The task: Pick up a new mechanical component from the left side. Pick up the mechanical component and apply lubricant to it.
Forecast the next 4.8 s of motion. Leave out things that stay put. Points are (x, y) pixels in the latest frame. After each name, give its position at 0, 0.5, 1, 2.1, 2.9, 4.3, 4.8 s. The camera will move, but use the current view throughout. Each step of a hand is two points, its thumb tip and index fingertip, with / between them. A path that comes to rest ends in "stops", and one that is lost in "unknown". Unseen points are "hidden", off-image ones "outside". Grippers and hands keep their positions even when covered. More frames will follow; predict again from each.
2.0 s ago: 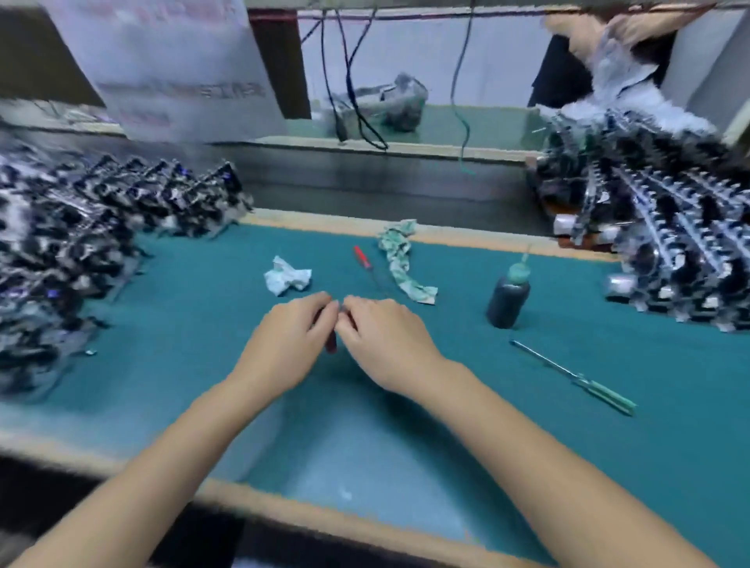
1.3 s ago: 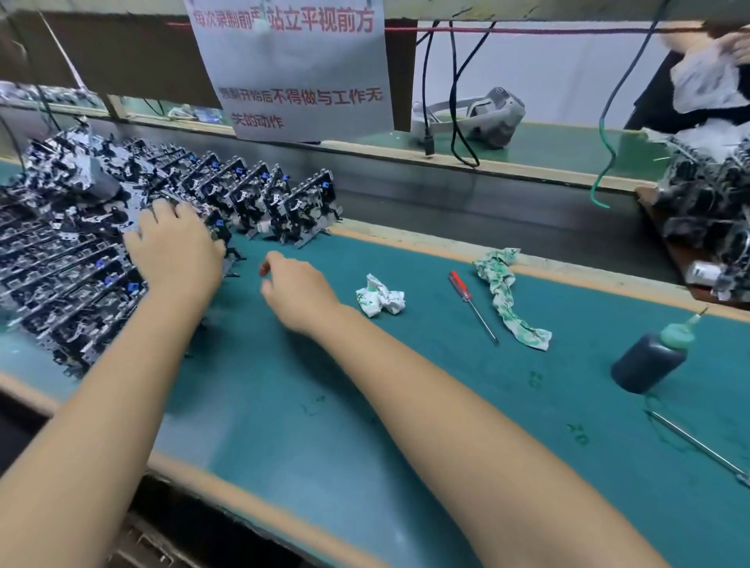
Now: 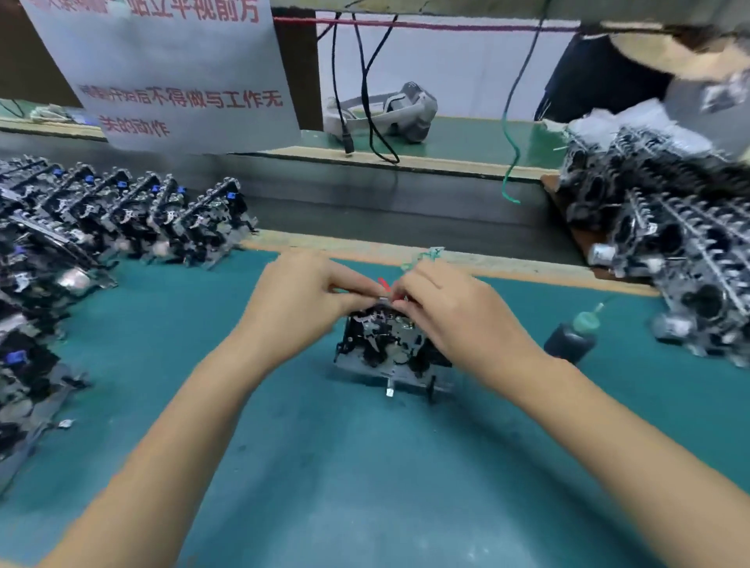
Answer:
metal cassette mechanism with motor: (390, 345) (530, 430) (526, 419) (549, 434) stops
dark squeeze bottle with green nozzle: (571, 340) (571, 340) (571, 340) (571, 340) (675, 342) (589, 412) (708, 363)
left hand: (377, 297)/(390, 296) (526, 471)/(537, 351) (502, 482)/(510, 374) (534, 521)/(521, 375) (520, 379)/(521, 382) (518, 373)/(523, 377) (451, 340)/(460, 315)
right hand: (393, 292)/(402, 296) (533, 455)/(538, 446) (533, 477)/(519, 475) (629, 377)/(659, 359) (679, 342)/(669, 326) (564, 397)/(546, 402) (681, 332)/(672, 345)

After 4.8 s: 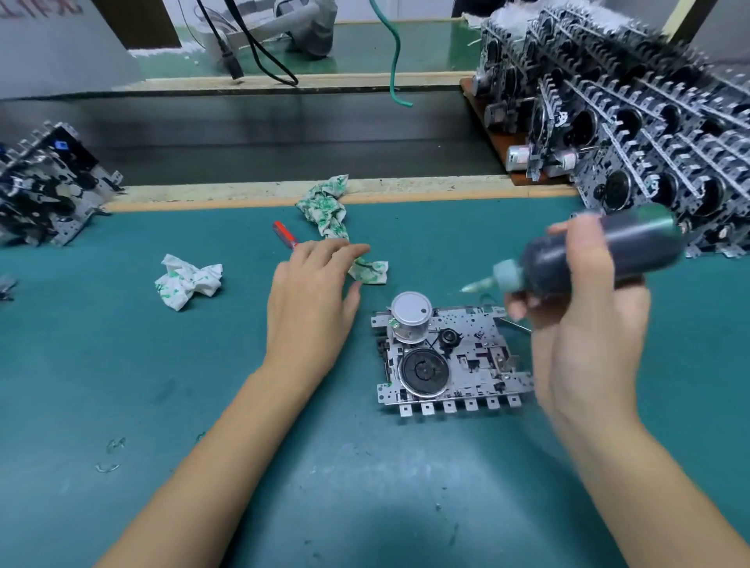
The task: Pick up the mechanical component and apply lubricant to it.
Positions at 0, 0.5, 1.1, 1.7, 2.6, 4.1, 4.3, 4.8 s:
metal cassette mechanism with motor: (451, 360) (451, 360) (451, 360) (457, 349) (412, 305) (432, 314) (443, 326) (447, 343)
dark squeeze bottle with green nozzle: (592, 254) (502, 215) (521, 234) (604, 231) (572, 263) (615, 236) (575, 238) (504, 257)
long green-stained rag: (332, 220) (393, 241) (381, 254) (368, 236) stops
left hand: (356, 278)/(362, 249) (381, 238)/(403, 240) (366, 254)/(372, 244) (443, 298)/(424, 277) (471, 326)/(473, 281) (397, 263)/(422, 255) (416, 277)/(420, 262) (435, 330)/(429, 296)
right hand: (557, 223)/(555, 240) (478, 193)/(475, 205) (482, 222)/(496, 217) (616, 198)/(582, 218) (561, 229)/(529, 250) (633, 211)/(584, 221) (575, 215)/(554, 224) (481, 270)/(507, 232)

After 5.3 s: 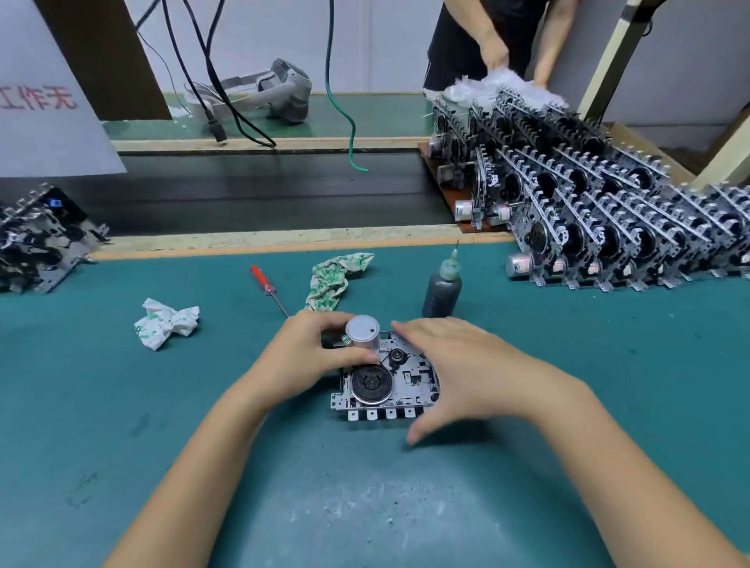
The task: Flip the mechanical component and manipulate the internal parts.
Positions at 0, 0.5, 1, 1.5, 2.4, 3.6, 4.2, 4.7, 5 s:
metal cassette mechanism with motor: (396, 372) (394, 374) (372, 358) (343, 334) (368, 378) (368, 375) (373, 375) (367, 371) (366, 373)
green-handled screwdriver: (456, 345) (456, 345) (456, 345) (468, 355) (454, 401) (463, 415) (470, 416) (463, 400) (459, 411)
left hand: (380, 358)/(382, 332) (385, 355)/(382, 328) (323, 287)/(401, 327) (291, 281)/(370, 293) (338, 322)/(405, 349) (334, 322)/(396, 342) (335, 321)/(403, 343) (325, 317)/(396, 339) (330, 320)/(395, 342)
right hand: (402, 443)/(387, 312) (405, 423)/(393, 337) (391, 408)/(329, 394) (447, 363)/(461, 355) (400, 378)/(429, 415) (397, 376)/(446, 416) (402, 378)/(457, 410) (408, 363)/(439, 397) (399, 374)/(435, 410)

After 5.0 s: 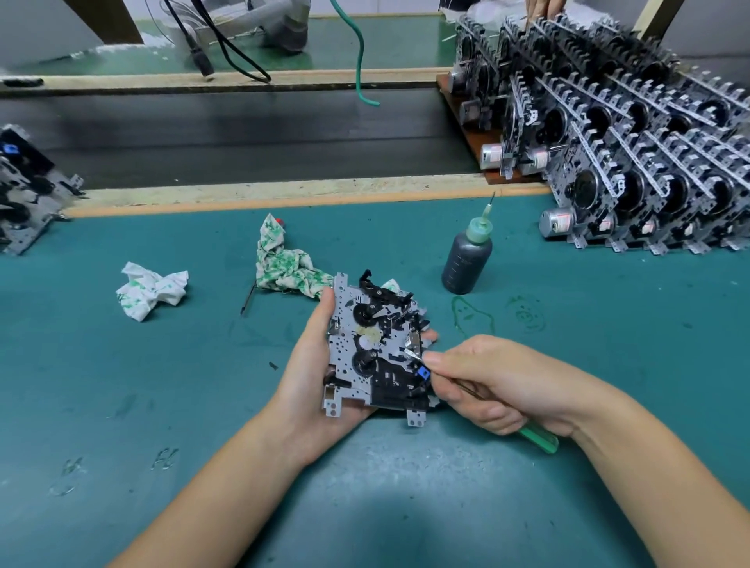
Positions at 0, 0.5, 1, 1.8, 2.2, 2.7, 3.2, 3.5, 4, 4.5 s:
metal cassette mechanism with motor: (377, 350) (381, 349) (382, 349) (382, 350) (382, 350) (383, 350) (387, 342) (388, 341) (367, 352) (385, 389)
green-handled screwdriver: (489, 402) (497, 406) (492, 402) (495, 404) (481, 394) (481, 393) (506, 386) (504, 384) (503, 350) (503, 321)
left hand: (335, 289)/(411, 316) (340, 287)/(413, 314) (342, 285)/(408, 310) (345, 285)/(408, 312) (344, 285)/(413, 312) (342, 286)/(414, 310) (325, 274)/(424, 312) (327, 273)/(425, 308) (341, 274)/(417, 321) (382, 285)/(396, 348)
right hand: (416, 354)/(459, 400) (414, 348)/(469, 396) (410, 350)/(467, 404) (414, 347)/(465, 404) (413, 344)/(480, 400) (415, 345)/(475, 418) (431, 331)/(470, 392) (431, 327)/(468, 390) (456, 300)/(456, 346) (440, 420)/(477, 376)

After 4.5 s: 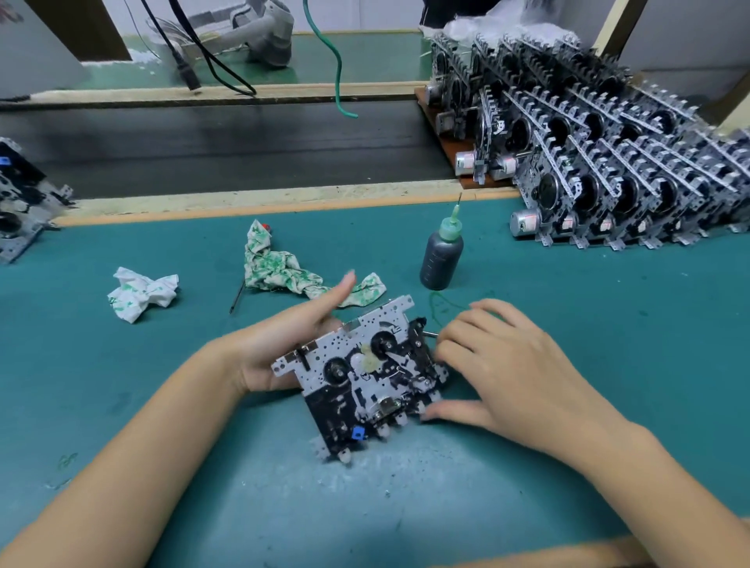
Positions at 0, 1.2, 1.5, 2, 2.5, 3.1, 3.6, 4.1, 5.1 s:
metal cassette mechanism with motor: (367, 377) (390, 344) (390, 346) (394, 350) (393, 350) (393, 355) (396, 359) (403, 363) (390, 366)
left hand: (361, 280)/(376, 340) (384, 421)/(308, 402) (378, 417)/(316, 393) (386, 415)/(311, 406) (392, 423)/(313, 407) (375, 418)/(309, 411) (392, 417)/(309, 418) (400, 458)/(316, 430) (386, 413)/(313, 415)
right hand: (418, 403)/(453, 364) (413, 390)/(466, 372) (419, 383)/(468, 369) (424, 387)/(467, 373) (418, 385)/(468, 375) (421, 387)/(470, 375) (424, 397)/(470, 382) (423, 396)/(479, 380) (422, 403)/(476, 396)

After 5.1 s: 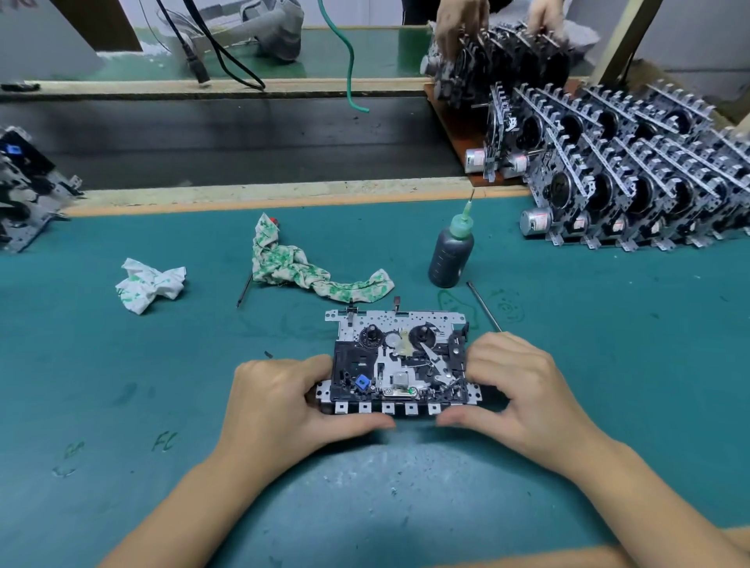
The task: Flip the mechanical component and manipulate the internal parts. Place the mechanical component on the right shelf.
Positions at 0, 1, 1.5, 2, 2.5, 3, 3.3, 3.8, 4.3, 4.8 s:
metal cassette mechanism with motor: (398, 363) (388, 360) (401, 359) (406, 361) (405, 361) (407, 360) (408, 359) (475, 365) outside outside
left hand: (395, 410)/(320, 410) (391, 312)/(394, 295) (410, 331)/(423, 315) (406, 328)/(421, 300) (409, 330)/(424, 311) (409, 330)/(423, 312) (408, 331)/(423, 313) (497, 338)/(493, 340) outside outside
right hand: (431, 401)/(484, 395) (398, 396)/(408, 343) (401, 376)/(407, 340) (404, 379)/(407, 338) (434, 393)/(440, 356) (439, 357)/(440, 295) (422, 373)/(423, 317) (485, 349)/(519, 342) outside outside

